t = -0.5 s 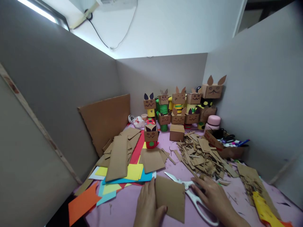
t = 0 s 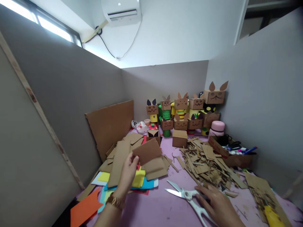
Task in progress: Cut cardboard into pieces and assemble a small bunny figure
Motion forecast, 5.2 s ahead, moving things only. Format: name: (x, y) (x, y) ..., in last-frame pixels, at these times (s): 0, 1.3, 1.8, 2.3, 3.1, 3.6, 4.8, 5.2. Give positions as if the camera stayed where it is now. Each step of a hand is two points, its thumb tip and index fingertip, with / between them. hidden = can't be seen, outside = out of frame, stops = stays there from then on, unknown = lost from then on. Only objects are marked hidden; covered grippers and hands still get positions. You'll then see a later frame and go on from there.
brown cardboard piece: (147, 152) (150, 145) (150, 144) (155, 148) (170, 166) (172, 152) (158, 147) (158, 146)
left hand: (139, 155)/(140, 153) (141, 146)/(142, 141) (142, 146)/(142, 141) (146, 149)/(146, 144) (154, 168)/(153, 158) (152, 176)/(158, 172) (161, 180)/(167, 172) (162, 180)/(167, 174)

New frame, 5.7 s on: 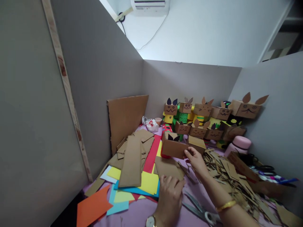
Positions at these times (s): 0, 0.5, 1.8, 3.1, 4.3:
brown cardboard piece: (175, 149) (175, 150) (198, 196) (203, 199) (217, 217)
white-handled scissors: (210, 218) (210, 218) (210, 218) (250, 197) (237, 202)
left hand: (180, 191)/(187, 185) (180, 191)/(187, 185) (209, 211)/(214, 204) (209, 213)/(213, 212) (196, 203)/(207, 204)
right hand: (184, 149)/(184, 150) (184, 149)/(184, 151) (225, 217)/(223, 202) (257, 212)/(246, 210) (236, 224)/(231, 206)

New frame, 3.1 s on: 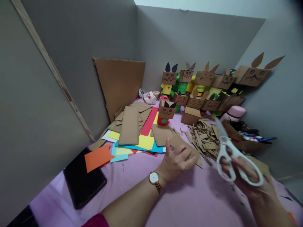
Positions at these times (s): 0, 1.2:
brown cardboard piece: (188, 150) (197, 160)
left hand: (191, 158)/(194, 158) (182, 152)/(191, 153)
right hand: (229, 156)/(221, 156) (211, 164)/(210, 154)

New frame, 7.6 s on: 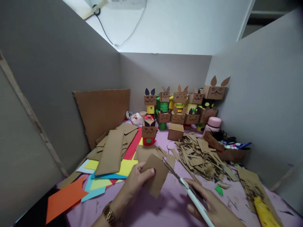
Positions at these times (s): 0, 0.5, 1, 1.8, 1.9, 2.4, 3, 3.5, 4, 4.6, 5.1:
brown cardboard piece: (155, 175) (157, 178) (157, 182) (158, 186) (158, 185) (164, 182) (176, 199) (157, 165) stops
white-handled scissors: (185, 185) (182, 189) (181, 190) (179, 190) (178, 190) (182, 179) (194, 174) (183, 180) (181, 184) stops
left hand: (158, 170)/(160, 169) (158, 176)/(161, 175) (160, 179)/(161, 179) (161, 179)/(163, 179) (161, 178)/(162, 179) (162, 173)/(165, 170) (177, 203)/(182, 198) (158, 168)/(160, 165) (159, 169)/(159, 170) stops
right hand: (188, 208)/(180, 183) (187, 214)/(177, 189) (185, 215)/(177, 195) (181, 215)/(175, 201) (180, 215)/(174, 202) (178, 196)/(176, 186) (187, 189)/(185, 174) (182, 197)/(177, 182) (180, 202)/(175, 185) (181, 204)/(175, 186) (179, 205)/(175, 191)

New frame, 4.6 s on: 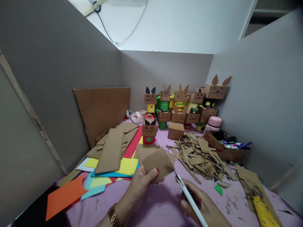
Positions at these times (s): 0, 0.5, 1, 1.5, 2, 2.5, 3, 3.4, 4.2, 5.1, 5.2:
brown cardboard piece: (158, 165) (158, 164) (162, 171) (162, 170) (173, 199) (160, 172) (157, 167) (154, 165) (157, 168) (160, 172) (160, 172)
white-handled scissors: (181, 182) (180, 183) (183, 183) (182, 184) (192, 172) (187, 178) (181, 182) stops
left hand: (160, 168)/(161, 168) (159, 168)/(161, 167) (165, 174)/(166, 175) (164, 173)/(166, 171) (173, 202)/(177, 194) (163, 172)/(163, 162) (158, 168)/(160, 163) (155, 165)/(157, 160) (159, 168)/(161, 157) (162, 173)/(165, 165) (162, 173)/(165, 165)
right hand: (181, 202)/(175, 185) (179, 203)/(175, 189) (180, 202)/(176, 190) (178, 199)/(178, 196) (184, 190)/(184, 175) (183, 194)/(180, 178) (181, 202)/(176, 184) (181, 203)/(176, 184) (180, 202)/(175, 185) (180, 204)/(176, 191) (180, 203)/(175, 191)

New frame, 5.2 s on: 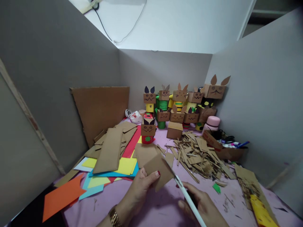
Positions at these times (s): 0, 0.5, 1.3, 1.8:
brown cardboard piece: (159, 172) (159, 174) (173, 202) (172, 199)
white-handled scissors: (179, 182) (180, 184) (189, 174) (190, 174)
left hand: (161, 173)/(164, 164) (163, 175)/(165, 168) (173, 206)/(175, 193) (169, 182)/(168, 173)
right hand: (179, 203)/(174, 190) (178, 201)/(174, 190) (184, 192)/(182, 177) (183, 193)/(182, 177)

